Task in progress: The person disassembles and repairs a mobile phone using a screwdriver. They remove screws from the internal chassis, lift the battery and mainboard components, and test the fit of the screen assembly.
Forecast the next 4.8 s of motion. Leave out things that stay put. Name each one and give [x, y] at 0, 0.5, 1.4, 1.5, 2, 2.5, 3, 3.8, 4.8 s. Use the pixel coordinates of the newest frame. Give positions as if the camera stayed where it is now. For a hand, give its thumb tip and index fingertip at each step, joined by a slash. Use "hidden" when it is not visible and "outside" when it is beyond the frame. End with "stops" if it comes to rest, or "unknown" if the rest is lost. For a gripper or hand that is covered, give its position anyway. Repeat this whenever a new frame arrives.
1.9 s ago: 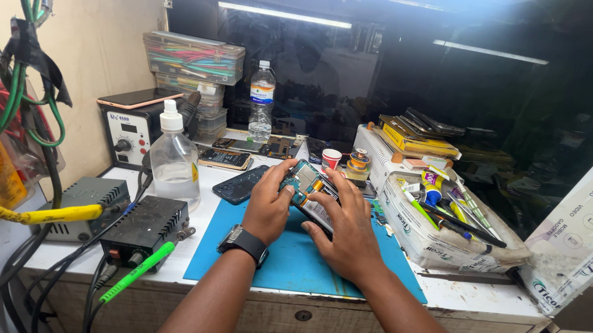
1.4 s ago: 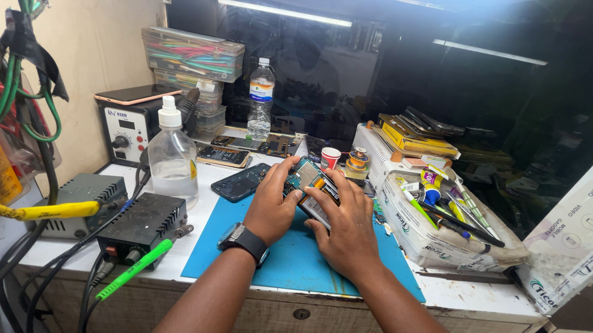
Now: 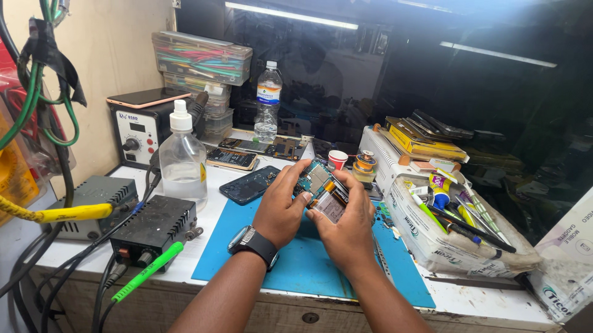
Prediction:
left hand: [305, 195]/[308, 159] [307, 194]/[309, 158] [310, 195]/[313, 158] [308, 196]/[312, 159] [307, 187]/[304, 157] [311, 187]/[306, 157] [310, 186]/[306, 157] [300, 180]/[299, 153] [293, 173]/[280, 145]
right hand: [310, 216]/[339, 177] [313, 206]/[319, 196] [328, 195]/[338, 196] [328, 195]/[340, 196] [311, 213]/[330, 186] [305, 220]/[328, 184] [309, 221]/[330, 188] [360, 202]/[366, 183] [341, 216]/[339, 200]

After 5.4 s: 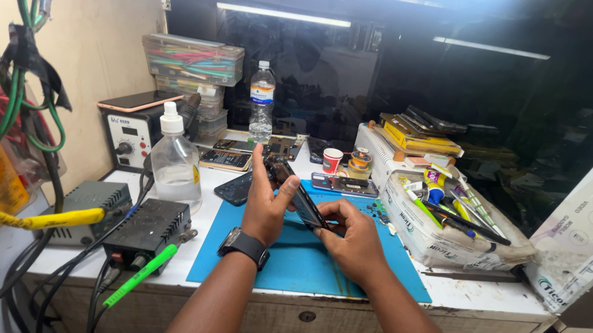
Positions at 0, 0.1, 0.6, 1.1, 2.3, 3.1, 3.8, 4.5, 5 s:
opened black smartphone with exposed battery and mainboard: [296, 195] [295, 194] [299, 193] [305, 193] [314, 200] stops
left hand: [294, 179]/[258, 147] [293, 178]/[258, 147] [301, 182]/[306, 164] [295, 182]/[320, 174] [298, 181]/[316, 170] [306, 194]/[299, 156] [307, 197]/[293, 147] stops
right hand: [316, 232]/[318, 216] [313, 234]/[316, 218] [311, 229]/[315, 202] [309, 229]/[314, 197] [327, 214]/[325, 208] [327, 215]/[327, 198] [333, 214]/[336, 184] [464, 179]/[465, 167] [483, 194]/[477, 178]

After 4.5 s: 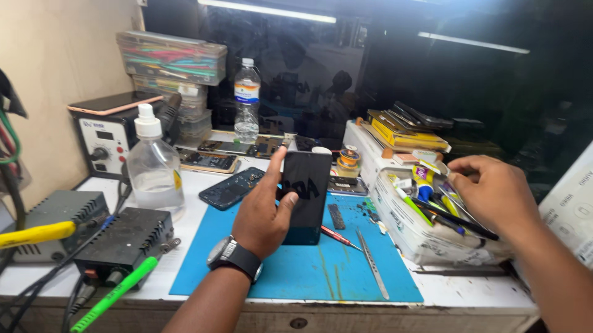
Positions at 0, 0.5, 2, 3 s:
right hand: [453, 176]/[454, 163] [472, 191]/[466, 174] [430, 208]/[437, 211] [428, 209]/[413, 205]

